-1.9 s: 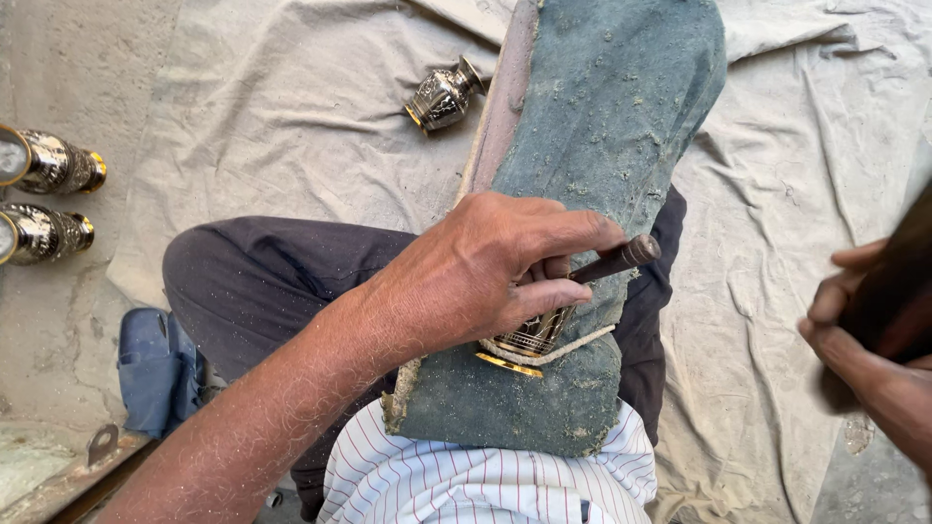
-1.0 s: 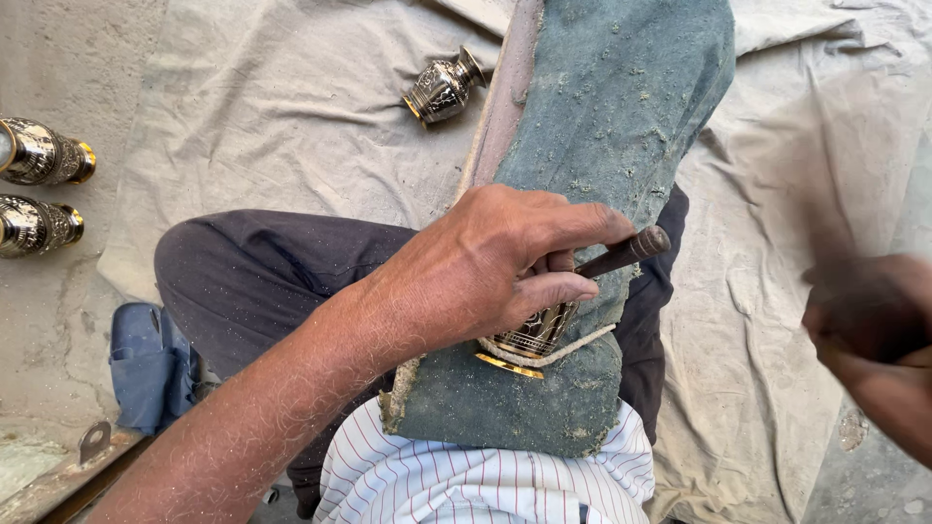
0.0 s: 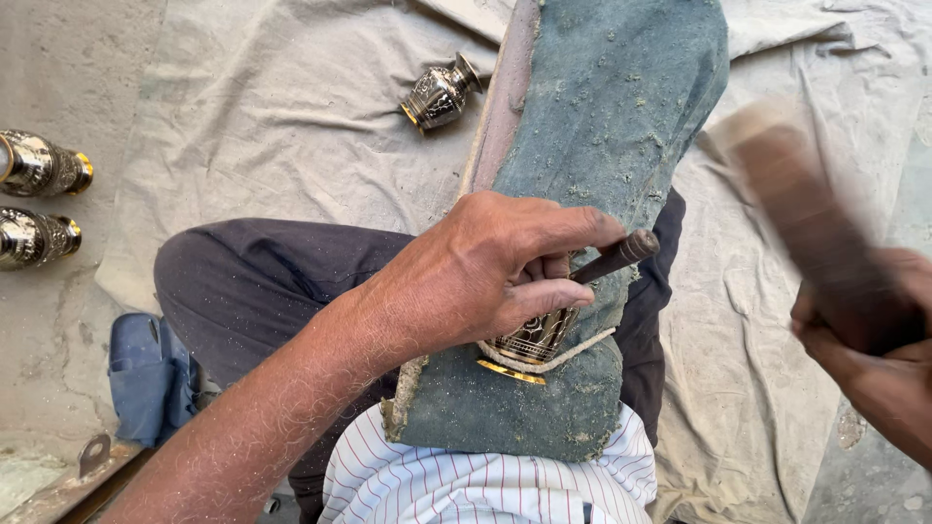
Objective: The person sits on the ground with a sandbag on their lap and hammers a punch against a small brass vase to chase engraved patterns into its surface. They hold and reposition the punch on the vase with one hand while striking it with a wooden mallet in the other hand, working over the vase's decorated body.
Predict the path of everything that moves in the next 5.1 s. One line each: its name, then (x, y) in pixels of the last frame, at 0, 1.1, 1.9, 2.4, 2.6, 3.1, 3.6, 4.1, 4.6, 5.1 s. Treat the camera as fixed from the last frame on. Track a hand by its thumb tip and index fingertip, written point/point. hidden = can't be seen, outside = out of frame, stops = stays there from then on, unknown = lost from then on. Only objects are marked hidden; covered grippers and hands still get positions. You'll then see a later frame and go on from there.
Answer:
dark metal punch: (615, 258) (615, 262) (618, 260) (603, 252) (608, 275) (598, 263) (601, 258) (584, 247) (598, 259) (383, 216)
wooden mallet stick: (815, 233) (922, 303) (907, 378) (898, 207) (866, 388) (855, 225) (880, 351) (846, 343) (869, 199) (748, 315)
left hand: (592, 310)/(628, 231) (590, 307)/(627, 234) (591, 307)/(627, 235) (584, 297)/(613, 223) (586, 323)/(610, 254) (574, 308)/(604, 239) (574, 309)/(602, 238) (568, 298)/(584, 230) (569, 310)/(589, 248) (414, 247)/(381, 188)
right hand: (805, 334)/(816, 309) (838, 329)/(862, 292) (863, 335)/(910, 298) (823, 344)/(841, 329) (843, 336)/(855, 354) (800, 344)/(820, 323) (815, 323)/(855, 277) (847, 267)/(860, 291) (785, 312)/(810, 291) (682, 364)/(701, 324)

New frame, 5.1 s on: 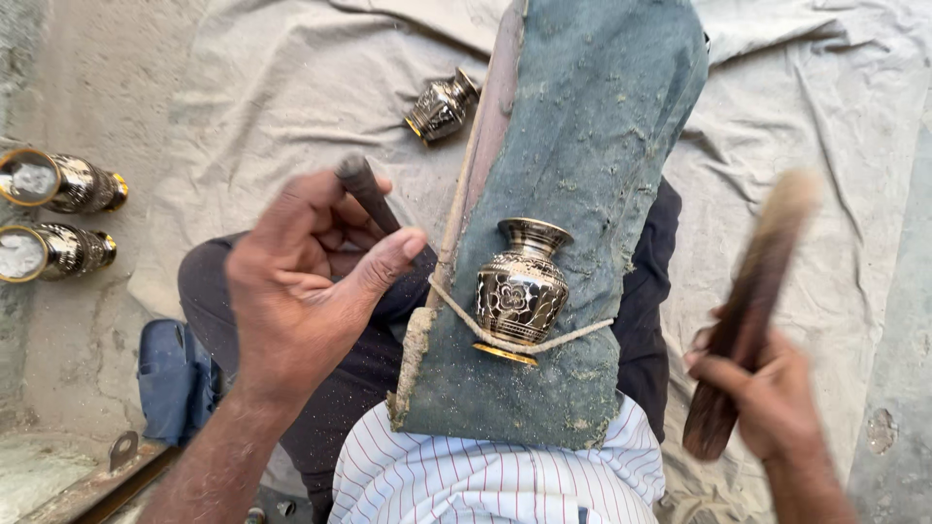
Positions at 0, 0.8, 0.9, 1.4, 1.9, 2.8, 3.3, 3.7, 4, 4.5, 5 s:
dark metal punch: (382, 211) (476, 282) (477, 274) (498, 209) (522, 210) (605, 222) (607, 235) (607, 233) (613, 237) (611, 235) (605, 234)
wooden mallet stick: (750, 306) (641, 279) (641, 279) (662, 340) (839, 7) (875, 201) (759, 218) (858, 185) (817, 207) (772, 260) (787, 239)
left hand: (410, 239)/(380, 186) (473, 322)/(465, 268) (479, 311)/(478, 259) (518, 244)/(512, 207) (537, 256)/(525, 199) (591, 269)/(610, 197) (589, 282)/(617, 216) (586, 282)/(614, 213) (585, 288)/(617, 218) (587, 288)/(614, 214) (592, 283)/(624, 206)
right hand: (690, 361)/(709, 321) (582, 347)/(585, 285) (626, 354)/(631, 296) (666, 408)/(708, 330) (805, 183)/(840, 140) (767, 314)/(792, 267) (787, 327)/(789, 281) (781, 317)/(783, 266) (787, 332)/(784, 290) (794, 330)/(787, 291) (818, 338)/(808, 298)

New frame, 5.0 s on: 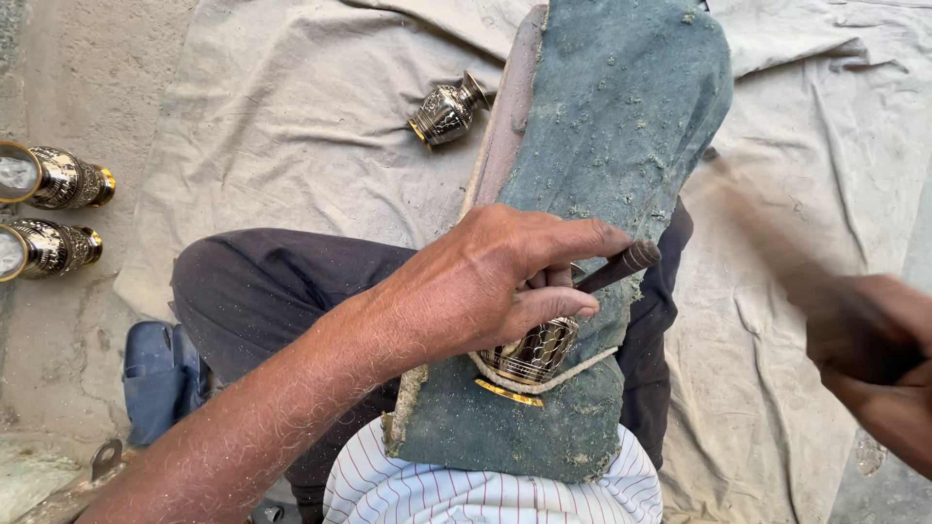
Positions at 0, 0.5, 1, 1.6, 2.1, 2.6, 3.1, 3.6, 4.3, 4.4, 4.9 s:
dark metal punch: (617, 268) (617, 267) (622, 265) (625, 262) (622, 263) (623, 255) (590, 256) (325, 276) (532, 282) (548, 293) (576, 301)
wooden mallet stick: (798, 269) (889, 236) (867, 231) (903, 212) (829, 242) outside (802, 246) (668, 339) (850, 373) (888, 302) (857, 233)
left hand: (602, 317)/(639, 239) (598, 317)/(633, 241) (598, 314)/(633, 238) (593, 319)/(626, 240) (598, 318)/(636, 232) (598, 310)/(632, 228) (571, 304)/(601, 236) (330, 297)/(315, 271) (554, 329)/(546, 263) (563, 334)/(558, 270) (571, 338)/(576, 275)
right hand: (820, 365)/(812, 325) (799, 335)/(822, 288) (807, 362)/(797, 315) (821, 348)/(832, 314) (841, 340)/(852, 304) (841, 324)/(871, 277) (826, 361)/(836, 327) (633, 384)/(642, 357) (727, 419)/(775, 346) (758, 413)/(799, 359) (799, 385)/(816, 356)

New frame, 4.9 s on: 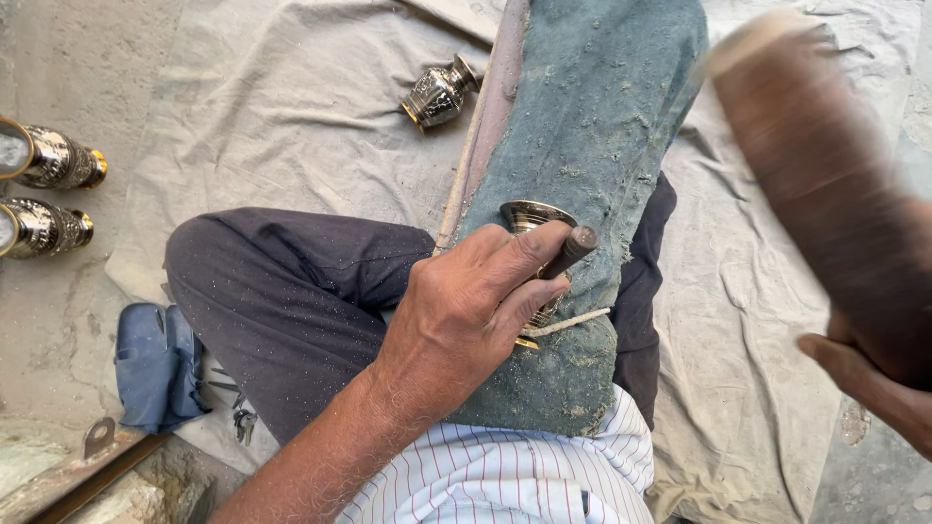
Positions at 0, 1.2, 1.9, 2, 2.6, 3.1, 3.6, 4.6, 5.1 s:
dark metal punch: (568, 253) (570, 250) (572, 259) (577, 257) (592, 260) (608, 270) (614, 277) (626, 294) (625, 307)
wooden mallet stick: (830, 196) (749, 205) (743, 258) (917, 387) (814, 292) (842, 313) outside outside outside
left hand: (563, 290)/(567, 226) (561, 289)/(562, 230) (566, 295)/(568, 230) (562, 297)/(570, 229) (573, 305)/(590, 231) (581, 307)/(615, 241) (585, 314)/(624, 251) (594, 329)/(647, 265) (599, 334)/(662, 285)
right hand: (782, 346)/(798, 317) (757, 317)/(766, 241) (782, 340)/(796, 268) (782, 343)/(803, 290) (803, 374)/(841, 341) (850, 387)/(902, 376) (849, 396)/(912, 400) (917, 426)/outside outside

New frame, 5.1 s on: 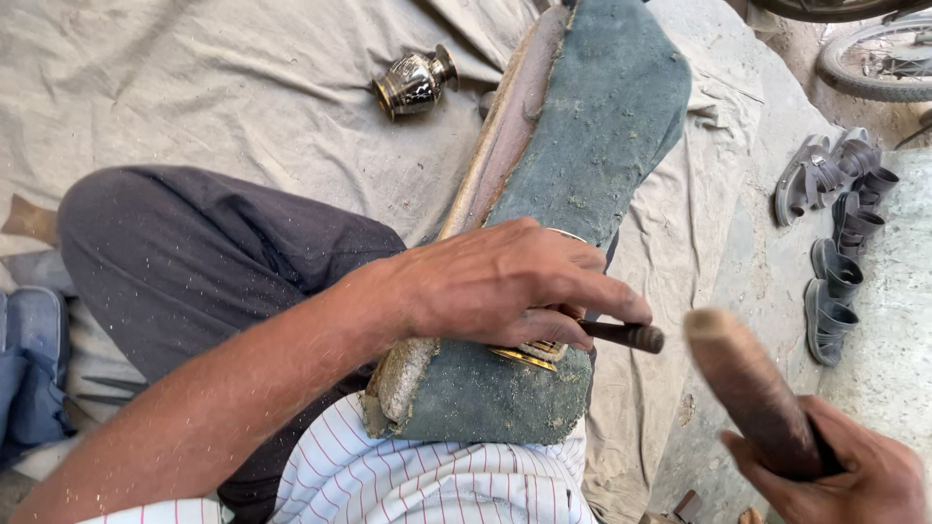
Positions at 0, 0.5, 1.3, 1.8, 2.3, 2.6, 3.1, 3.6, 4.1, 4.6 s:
dark metal punch: (622, 335) (543, 238) (540, 266) (549, 278) (567, 292) (571, 292) (568, 297) (576, 289) stops
wooden mallet stick: (754, 393) (732, 421) (684, 357) (714, 298) (627, 256) (672, 239) (599, 283) (612, 270) (696, 272) (706, 269)
left hand: (594, 356)/(658, 319) (546, 281)/(555, 210) (539, 308)/(545, 246) (550, 319)/(554, 262) (550, 320)/(576, 270) (553, 320)/(577, 274) (553, 321)/(576, 268) (558, 321)/(581, 271) stops
right hand: (785, 422)/(779, 412) (579, 409)/(611, 390) (580, 366)/(603, 349) (624, 403)/(637, 360) (665, 336)/(679, 293) (652, 341)/(666, 305) (647, 343)/(649, 300) (643, 352)/(652, 310) (637, 358)/(642, 337) (657, 351)/(658, 325)

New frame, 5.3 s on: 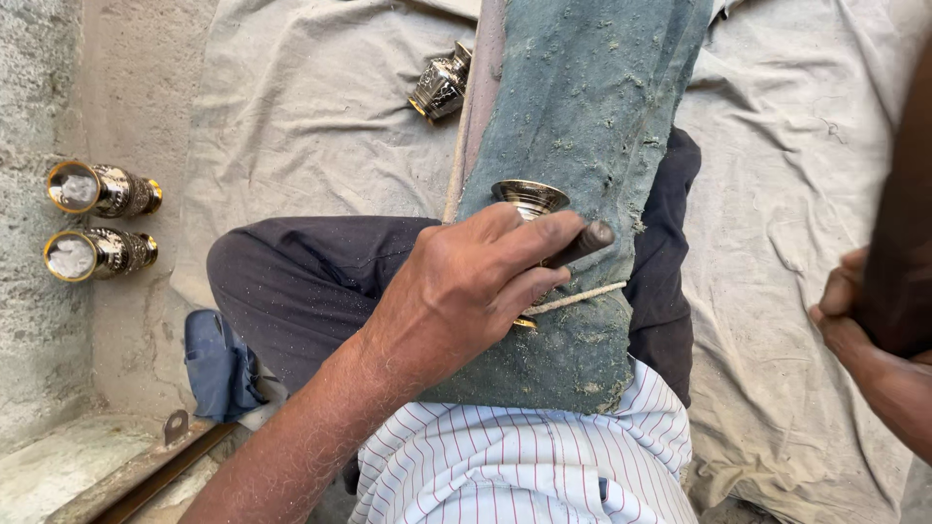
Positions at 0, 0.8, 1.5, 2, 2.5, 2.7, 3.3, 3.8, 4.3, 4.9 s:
dark metal punch: (581, 245) (572, 238) (572, 239) (578, 237) (586, 236) (587, 248) (579, 247) (543, 207) (554, 213) (565, 217)
wooden mallet stick: (903, 218) (904, 322) (865, 189) (913, 189) (921, 310) (815, 228) (803, 229) (873, 252) (839, 105) (726, 126)
left hand: (561, 281)/(579, 222) (561, 276)/(574, 204) (558, 278)/(569, 213) (559, 279)/(575, 212) (561, 277)/(581, 211) (567, 285)/(588, 221) (568, 273)/(580, 217) (550, 256)/(546, 183) (558, 256)/(547, 194) (559, 263)/(557, 198)
right hand: (834, 309)/(844, 270) (838, 313)/(851, 275) (859, 326)/(864, 317) (856, 318)/(856, 293) (849, 314)/(858, 290) (842, 321)/(858, 297) (851, 319)/(877, 288) (786, 309)/(843, 244) (806, 265)/(831, 270) (767, 255)/(771, 210)

